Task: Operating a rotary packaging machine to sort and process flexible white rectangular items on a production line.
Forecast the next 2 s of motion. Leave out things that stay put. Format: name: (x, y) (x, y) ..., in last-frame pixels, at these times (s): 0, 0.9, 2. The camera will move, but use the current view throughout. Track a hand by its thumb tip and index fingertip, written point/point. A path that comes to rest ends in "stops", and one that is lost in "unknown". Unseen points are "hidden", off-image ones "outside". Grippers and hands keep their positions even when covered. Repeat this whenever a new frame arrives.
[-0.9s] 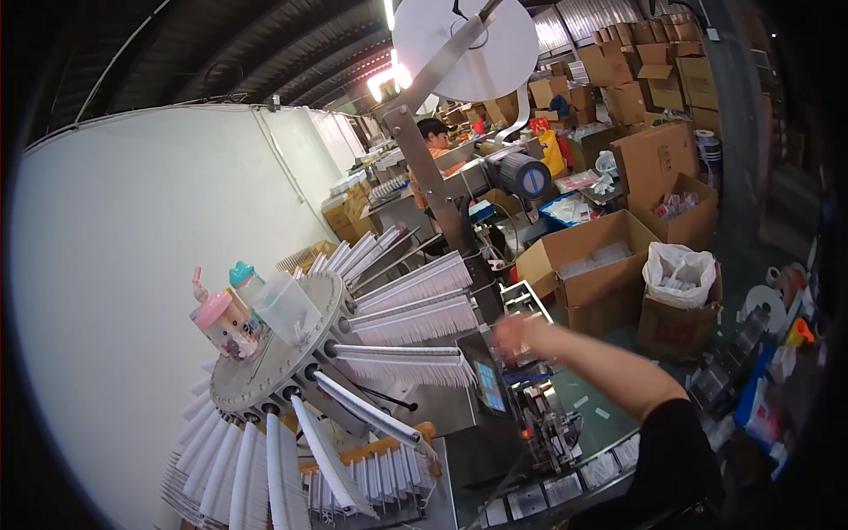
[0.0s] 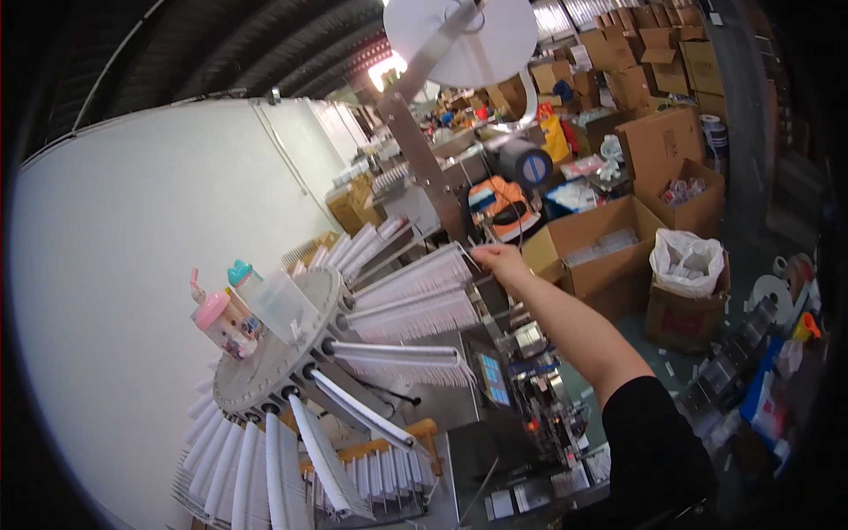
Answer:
small white flexible strip: (472, 248) (513, 472) hidden
left hand: (453, 529)/(449, 524) (451, 529)/(447, 520) outside
right hand: (477, 251)/(474, 252) (531, 476)/(522, 470) (651, 250)/(635, 248)

